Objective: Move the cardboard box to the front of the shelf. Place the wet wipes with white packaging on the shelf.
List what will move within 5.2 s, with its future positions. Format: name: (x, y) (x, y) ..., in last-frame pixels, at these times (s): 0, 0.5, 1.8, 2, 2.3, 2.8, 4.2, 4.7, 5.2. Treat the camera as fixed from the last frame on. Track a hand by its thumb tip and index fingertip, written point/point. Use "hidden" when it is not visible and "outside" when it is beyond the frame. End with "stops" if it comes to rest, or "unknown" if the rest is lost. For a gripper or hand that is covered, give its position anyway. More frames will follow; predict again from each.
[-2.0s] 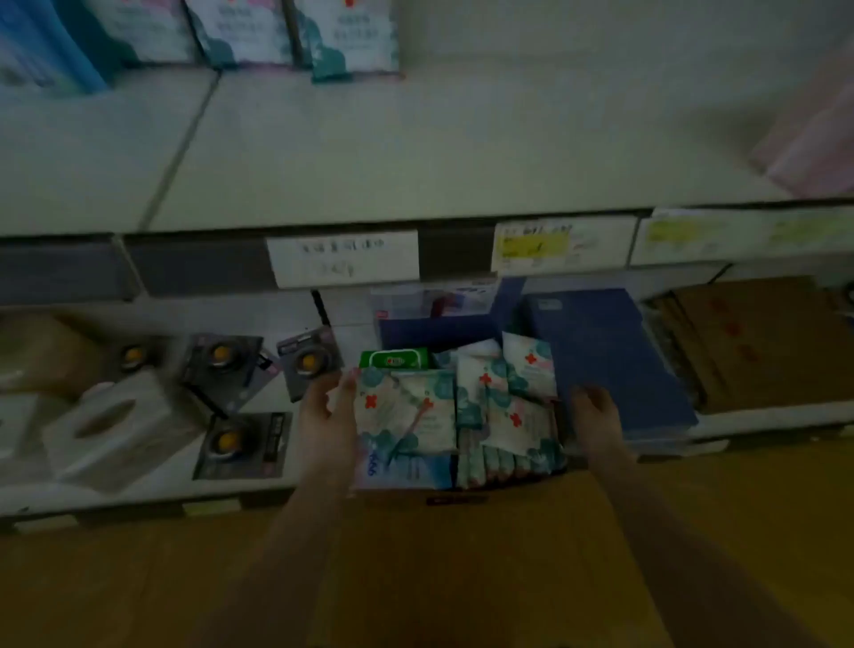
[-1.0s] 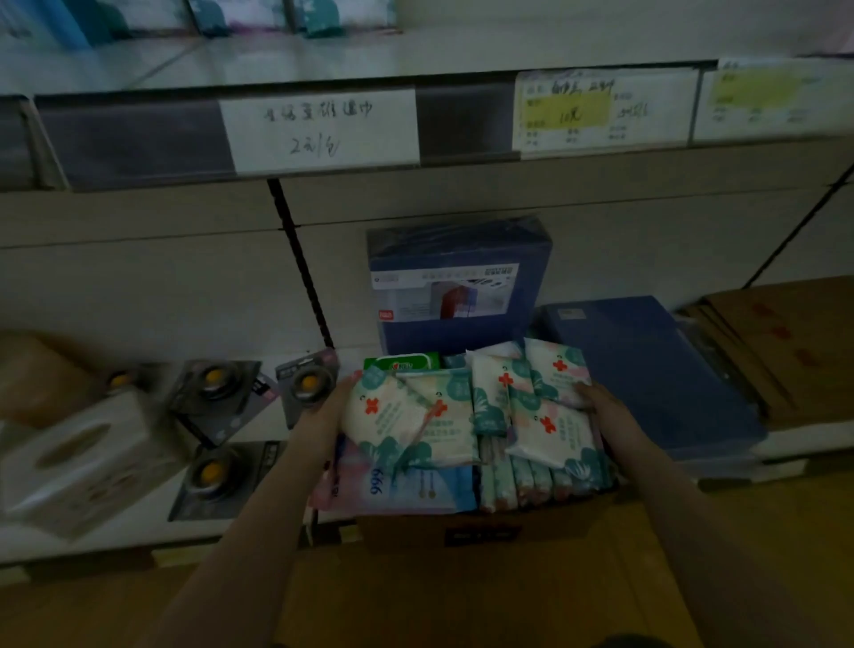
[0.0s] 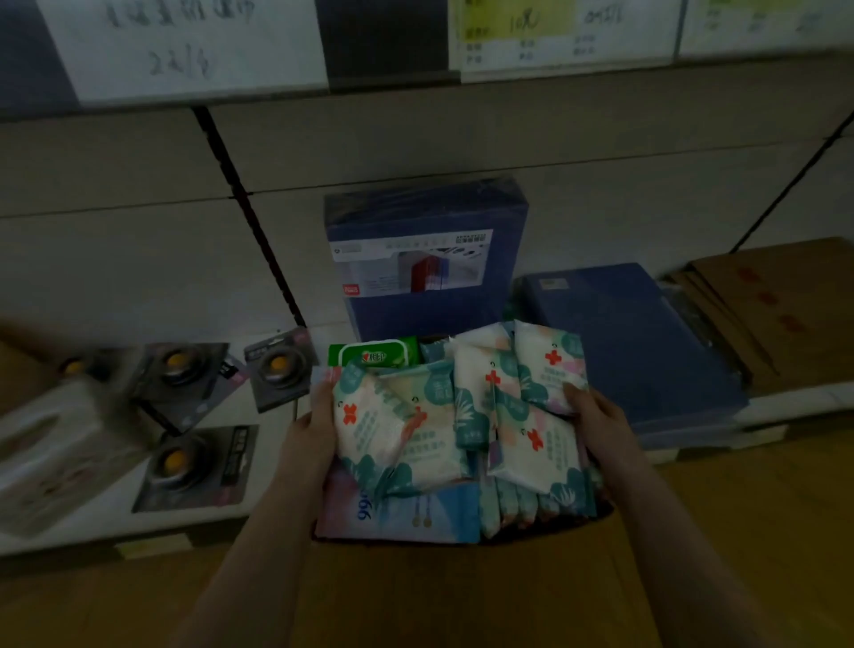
cardboard box of wipes: (458, 444) (520, 554) hidden hidden hidden outside outside stops
white wet wipes pack: (370, 426) (370, 426) (370, 426) (370, 426) (370, 426) (370, 426) (370, 426) outside outside
white wet wipes pack: (551, 366) (551, 366) (551, 366) (551, 366) (551, 366) (551, 366) outside outside outside
left hand: (327, 370)/(357, 415) (279, 394)/(334, 487) unknown
right hand: (563, 383)/(554, 387) (711, 424)/(692, 441) unknown

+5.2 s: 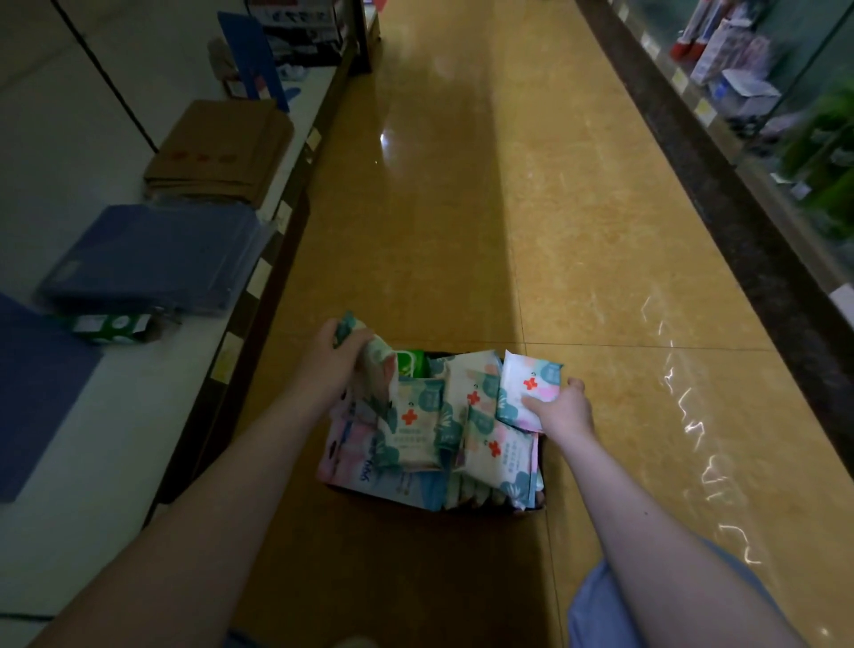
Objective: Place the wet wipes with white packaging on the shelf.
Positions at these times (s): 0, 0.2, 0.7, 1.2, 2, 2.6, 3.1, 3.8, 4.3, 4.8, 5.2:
white wet wipes pack: (371, 363) (385, 368) (429, 362) (354, 301) outside hidden hidden hidden hidden hidden hidden
white wet wipes pack: (528, 391) (533, 385) (498, 332) (368, 239) hidden hidden hidden hidden hidden hidden hidden
left hand: (371, 323)/(370, 328) (381, 325)/(388, 338) (413, 334)/(418, 344) (337, 305)/(287, 269) unknown
right hand: (524, 399)/(562, 387) (528, 395)/(550, 383) (506, 346)/(530, 320) (410, 278)/(414, 250) outside unknown

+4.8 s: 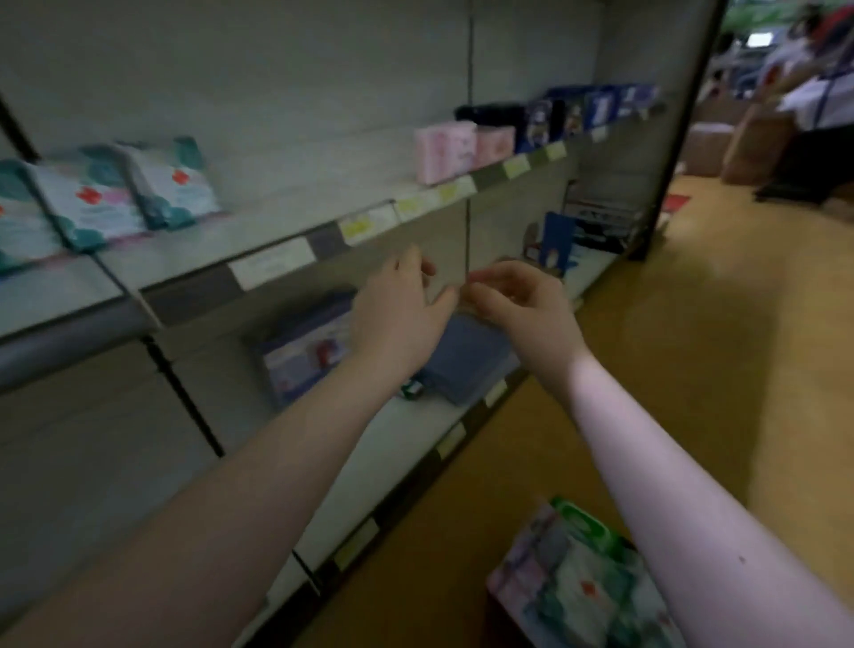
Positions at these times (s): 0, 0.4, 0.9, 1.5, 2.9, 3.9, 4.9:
white wet wipes pack: (587, 595) (587, 595) (615, 608) (595, 583) (350, 248) (14, 189) (4, 199)
white wet wipes pack: outside outside outside outside (423, 252) (136, 202) (117, 206)
left hand: (456, 273)/(435, 271) (627, 489)/(608, 482) (641, 644)/(573, 547) (613, 592)/(559, 528) (376, 239)/(338, 237) (24, 184)/outside (23, 187)/outside
right hand: (469, 283)/(466, 276) (673, 486)/(670, 484) outside/(690, 640) outside/(688, 647) (414, 244)/(418, 230) (128, 196)/(134, 168) (109, 178)/(134, 164)

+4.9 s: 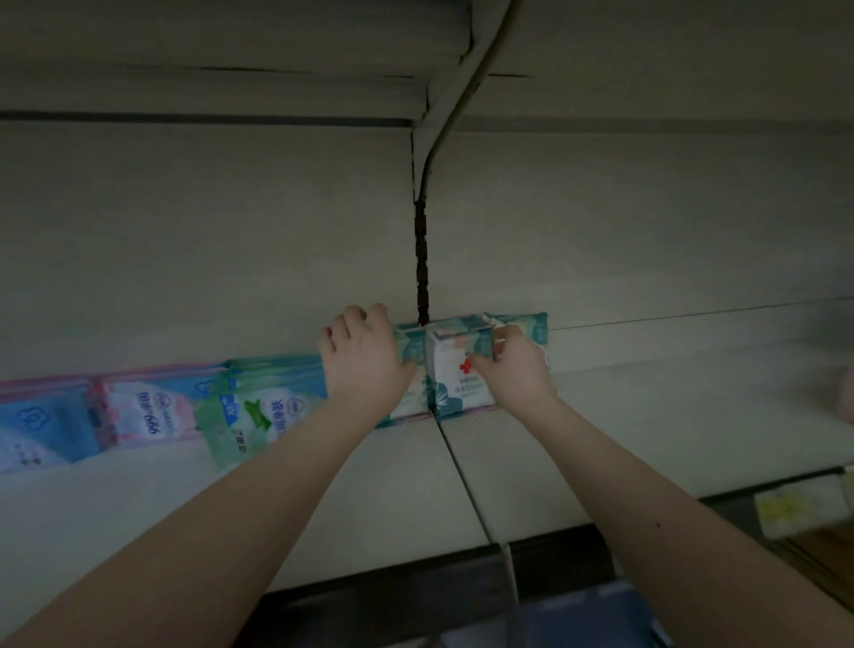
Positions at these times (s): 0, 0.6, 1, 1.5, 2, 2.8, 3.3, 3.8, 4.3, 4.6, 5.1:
white wet wipes pack: (404, 374) (378, 369) stops
white wet wipes pack: hidden hidden hidden hidden hidden hidden hidden outside outside outside (523, 371)
white wet wipes pack: hidden hidden hidden hidden hidden hidden hidden hidden outside outside (661, 413)
left hand: (412, 353)/(378, 313) (661, 419)/(606, 377) outside unknown
right hand: (472, 353)/(493, 337) (705, 433)/(692, 432) outside unknown

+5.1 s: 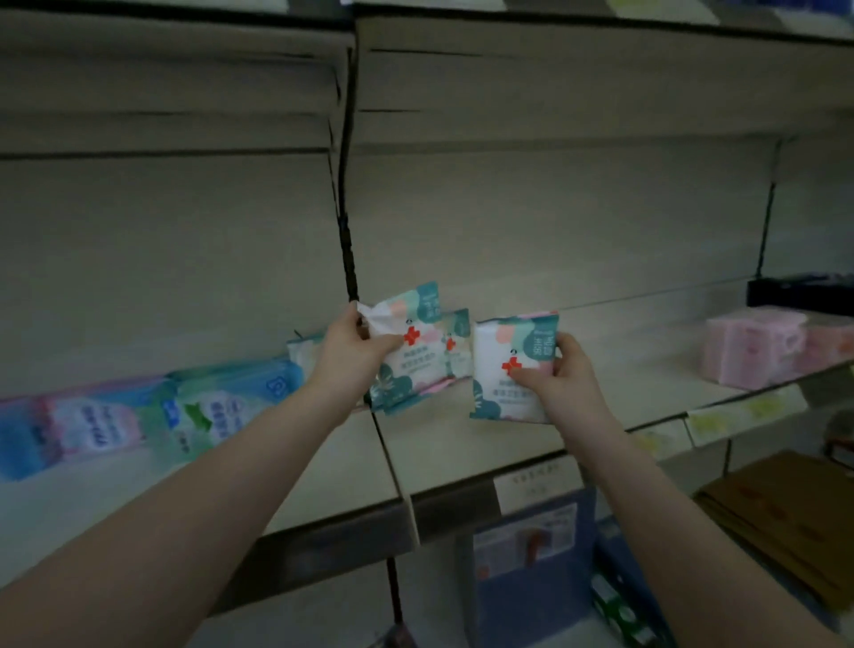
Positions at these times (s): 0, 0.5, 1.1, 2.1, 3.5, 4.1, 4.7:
white wet wipes pack: (407, 345) (394, 356) (397, 363) stops
white wet wipes pack: (514, 367) (458, 344) (451, 349) stops
left hand: (403, 334)/(392, 315) (383, 350)/(379, 325) (386, 352)/(371, 321) (683, 445)/(659, 400) outside outside outside
right hand: (510, 369)/(528, 342) (459, 344)/(459, 329) (451, 351)/(485, 319) (690, 457)/(687, 422) unknown

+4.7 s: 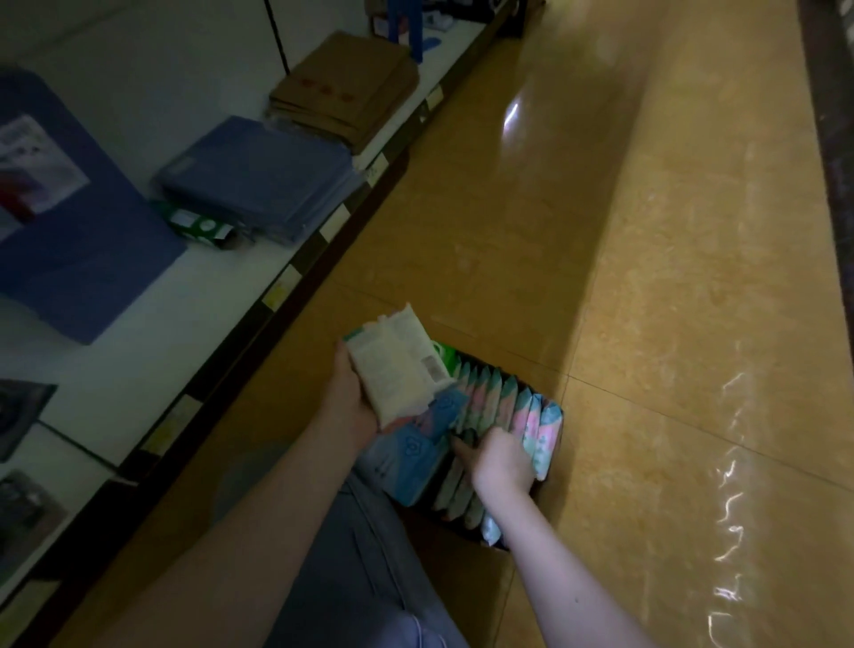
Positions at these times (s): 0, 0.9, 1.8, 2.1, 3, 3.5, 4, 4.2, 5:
white wet wipes pack: (398, 366) (347, 368) (131, 215) outside hidden hidden hidden hidden hidden
white wet wipes pack: hidden (445, 411) (220, 243) outside hidden outside outside stops
left hand: (357, 334)/(398, 335) (370, 377)/(385, 372) (126, 201)/(130, 189) outside unknown
right hand: (458, 434)/(478, 451) (466, 372)/(468, 383) (211, 221)/(220, 199) outside unknown

